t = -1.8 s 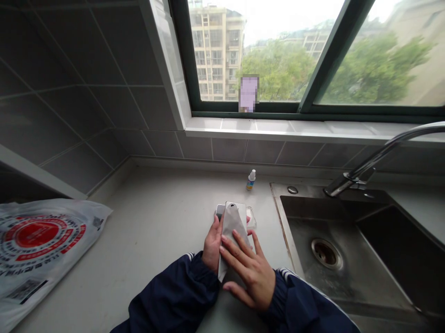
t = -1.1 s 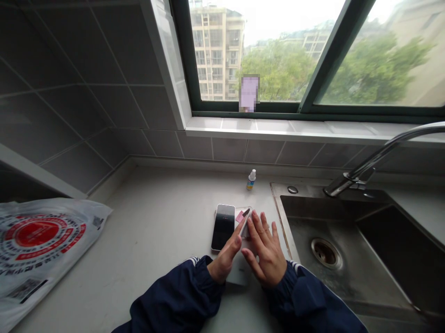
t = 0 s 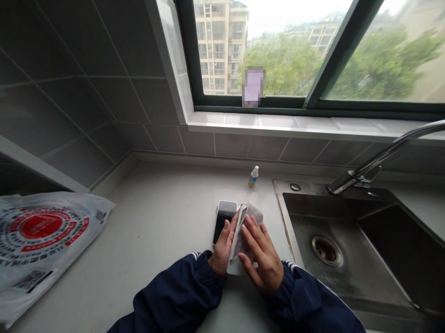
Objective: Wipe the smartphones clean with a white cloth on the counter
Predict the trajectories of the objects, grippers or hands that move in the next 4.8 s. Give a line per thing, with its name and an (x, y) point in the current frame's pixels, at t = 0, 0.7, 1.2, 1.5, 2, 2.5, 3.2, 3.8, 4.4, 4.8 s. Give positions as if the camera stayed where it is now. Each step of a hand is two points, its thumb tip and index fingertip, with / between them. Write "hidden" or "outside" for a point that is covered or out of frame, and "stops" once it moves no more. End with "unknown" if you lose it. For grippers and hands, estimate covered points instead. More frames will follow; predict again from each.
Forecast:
white smartphone: (241, 241) (239, 241) (240, 240) (241, 249) (239, 239) (244, 253) (239, 241) stops
left hand: (228, 218)/(244, 210) (227, 218)/(242, 208) (223, 215)/(237, 208) (235, 223)/(249, 212) (226, 218)/(238, 206) (240, 227)/(254, 215) (229, 220)/(243, 210) (229, 221)/(244, 208) (230, 220)/(242, 207) (230, 219)/(248, 211)
right hand: (244, 253)/(243, 227) (240, 255)/(239, 228) (235, 262)/(231, 236) (243, 250)/(245, 224) (235, 262)/(234, 232) (245, 246)/(249, 220) (238, 258)/(239, 229) (243, 250)/(245, 223) (242, 249)/(245, 222) (233, 264)/(233, 233)

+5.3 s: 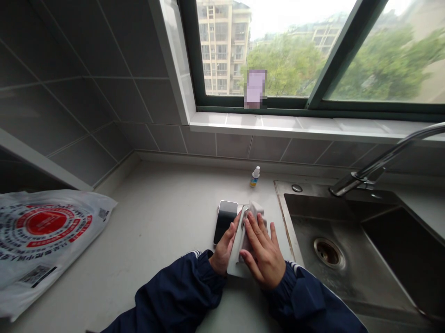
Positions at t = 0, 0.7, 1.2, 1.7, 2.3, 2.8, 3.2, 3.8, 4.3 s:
left hand: (233, 222)/(247, 210) (239, 224)/(253, 213) (228, 217)/(242, 207) (238, 224)/(249, 211) (238, 222)/(257, 219) (239, 227)/(249, 210) (238, 226)/(249, 212) (241, 228)/(252, 214) (237, 225)/(250, 215)
right hand: (243, 249)/(247, 222) (245, 247)/(249, 221) (233, 264)/(234, 232) (244, 247)/(248, 221) (236, 259)/(237, 231) (244, 247)/(247, 222) (240, 253)/(240, 227) (240, 256)/(238, 229) (239, 260)/(237, 230)

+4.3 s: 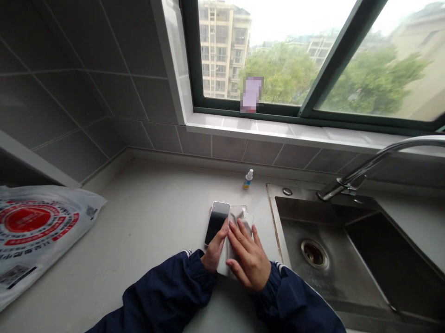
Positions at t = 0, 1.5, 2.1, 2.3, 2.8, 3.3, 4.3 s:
white smartphone: (233, 244) (238, 252) (241, 254) (237, 252) (234, 246) (236, 250) (231, 245)
white cleaning cloth: (237, 227) (237, 237) (239, 239) (240, 224) stops
left hand: (228, 226)/(241, 216) (230, 234)/(243, 224) (231, 238)/(248, 232) (231, 236)/(237, 219) (227, 237)/(232, 215) (227, 238)/(237, 219) (221, 232)/(230, 213)
right hand: (228, 260)/(228, 231) (228, 270)/(229, 238) (228, 282)/(229, 245) (231, 252)/(230, 224) (233, 252)/(231, 226) stops

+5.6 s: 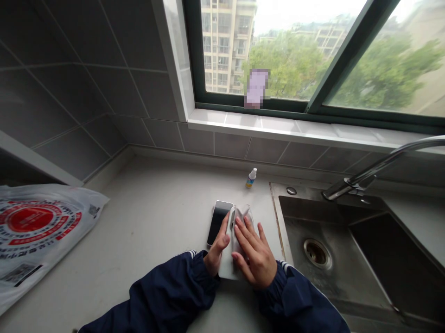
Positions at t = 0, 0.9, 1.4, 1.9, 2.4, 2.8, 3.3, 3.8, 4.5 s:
white smartphone: (233, 247) (226, 232) (220, 228) (223, 230) (226, 233) (226, 236) (241, 256) (238, 253) (238, 251)
white cleaning cloth: (242, 227) (221, 240) (225, 234) (227, 235) (224, 237) (242, 225) (258, 234) (251, 232) (250, 232)
left hand: (227, 235)/(234, 212) (209, 214)/(219, 203) (202, 209)/(219, 201) (205, 212)/(220, 202) (209, 215)/(219, 204) (212, 218)/(222, 204) (244, 249)/(243, 219) (236, 237)/(238, 214) (229, 226)/(239, 214)
right hand: (236, 252)/(235, 227) (215, 281)/(211, 252) (229, 262)/(219, 249) (228, 260)/(220, 253) (221, 266)/(217, 252) (230, 254)/(235, 226) (261, 231)/(257, 216) (257, 228)/(251, 221) (254, 230)/(247, 233)

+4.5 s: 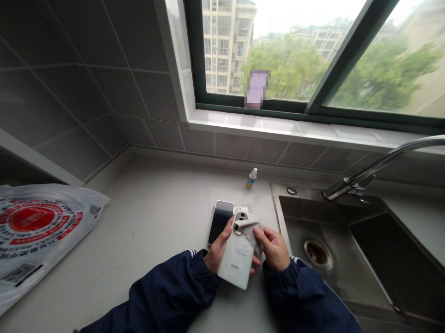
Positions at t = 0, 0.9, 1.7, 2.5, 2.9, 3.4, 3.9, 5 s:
white cleaning cloth: (250, 231) (255, 234) (270, 223) (235, 224) (249, 225) (238, 225) (245, 222) (246, 220)
left hand: (230, 225)/(239, 214) (236, 230)/(243, 216) (232, 229)/(255, 231) (235, 231)/(247, 222) (237, 229)/(253, 223) (227, 223)/(246, 221) (231, 229)/(241, 216) (238, 232)/(237, 213)
right hand: (255, 229)/(248, 233) (262, 223)/(247, 223) (275, 221)/(272, 213) (238, 257)/(236, 232) (248, 243)/(252, 219) (234, 258)/(235, 230) (240, 251)/(241, 226) (251, 248)/(246, 225)

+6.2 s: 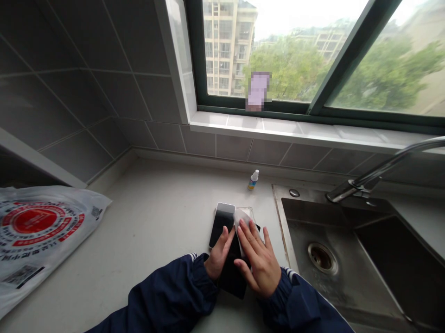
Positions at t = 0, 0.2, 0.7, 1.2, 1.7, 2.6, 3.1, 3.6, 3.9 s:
white smartphone: (238, 260) (238, 259) (237, 262) (234, 248) (238, 264) (237, 257) (230, 242) (228, 239) (226, 236)
white cleaning cloth: (243, 227) (245, 225) (247, 229) (232, 244) (246, 240) (239, 235) (230, 247) (224, 254) (233, 247)
left hand: (227, 225)/(249, 219) (229, 226)/(250, 216) (230, 227)/(250, 219) (217, 219)/(247, 222) (231, 230)/(250, 219) (232, 232)/(253, 229) (213, 218)/(239, 218) (207, 218)/(240, 219) (206, 213)/(240, 213)
right hand: (236, 259)/(239, 229) (239, 257)/(241, 229) (242, 252)/(242, 227) (227, 295)/(220, 257) (242, 252)/(244, 225) (230, 275)/(232, 236) (227, 303)/(218, 264) (224, 316)/(215, 274) (237, 280)/(227, 267)

